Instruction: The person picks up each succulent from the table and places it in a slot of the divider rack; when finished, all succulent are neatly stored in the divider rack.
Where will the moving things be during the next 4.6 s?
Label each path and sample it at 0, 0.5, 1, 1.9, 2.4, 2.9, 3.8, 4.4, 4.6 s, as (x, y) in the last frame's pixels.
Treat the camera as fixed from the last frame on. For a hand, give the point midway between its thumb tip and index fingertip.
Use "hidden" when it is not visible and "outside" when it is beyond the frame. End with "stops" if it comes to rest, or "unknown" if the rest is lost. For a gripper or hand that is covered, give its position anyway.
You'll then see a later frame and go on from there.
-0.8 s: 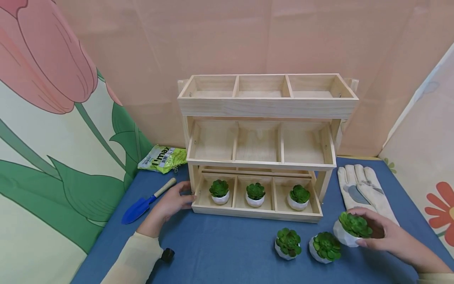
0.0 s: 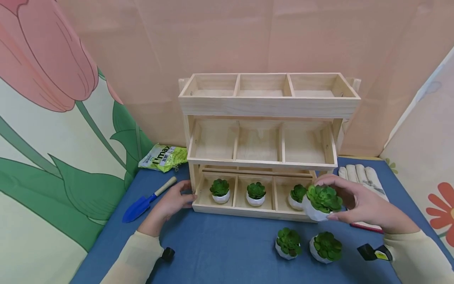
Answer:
green succulent in white pot: (321, 203) (294, 179) (255, 153) (214, 136) (208, 135) (206, 137) (202, 146) stops
right hand: (318, 200) (291, 177) (253, 154) (212, 136) (205, 136) (202, 137) (200, 144) (208, 138) (211, 140)

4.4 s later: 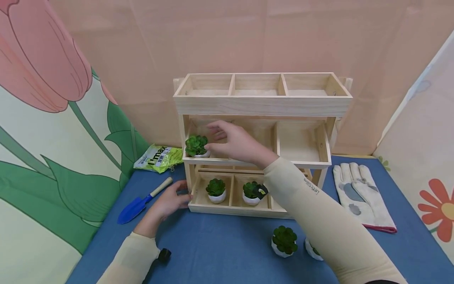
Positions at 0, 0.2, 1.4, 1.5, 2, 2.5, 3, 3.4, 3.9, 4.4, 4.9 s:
green succulent in white pot: (313, 250) (313, 250) (313, 250) (313, 250) (313, 250) (313, 250) (313, 250) (313, 250) (325, 240) (324, 238) (323, 238)
right hand: (203, 137) (206, 140) (288, 172) (294, 174) (316, 202) (331, 230) (326, 240) (321, 241) (317, 242) stops

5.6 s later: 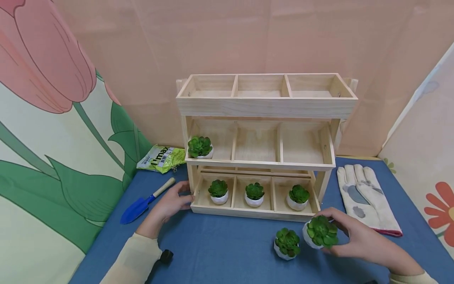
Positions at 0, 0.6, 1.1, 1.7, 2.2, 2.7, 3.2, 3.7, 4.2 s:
green succulent in white pot: (321, 233) (307, 209) (294, 191) (278, 155) (263, 136) (252, 135) (247, 142) (247, 144) (248, 148)
right hand: (316, 231) (302, 208) (289, 192) (274, 157) (260, 139) (247, 136) (244, 143) (242, 147) (245, 148)

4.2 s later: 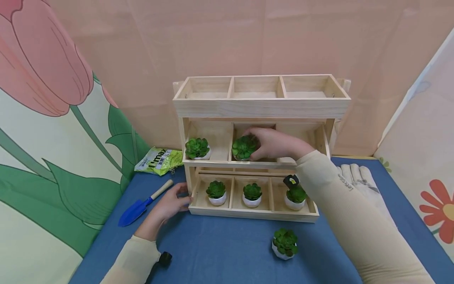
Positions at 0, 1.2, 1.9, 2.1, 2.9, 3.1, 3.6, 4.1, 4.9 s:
right hand: (242, 149) (262, 153) (283, 183) (286, 194) (293, 231) (292, 236) (285, 240) (281, 242) (281, 245)

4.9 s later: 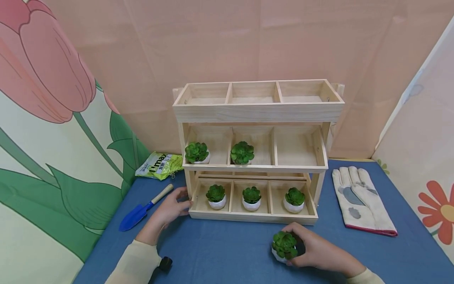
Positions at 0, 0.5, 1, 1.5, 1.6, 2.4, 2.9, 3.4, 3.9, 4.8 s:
green succulent in white pot: (285, 246) (287, 244) (289, 241) (288, 233) (289, 228) (300, 179) (306, 155) (300, 145) (293, 143) (289, 149)
right hand: (280, 247) (283, 245) (285, 243) (284, 232) (284, 227) (296, 182) (302, 159) (297, 147) (288, 144) (284, 150)

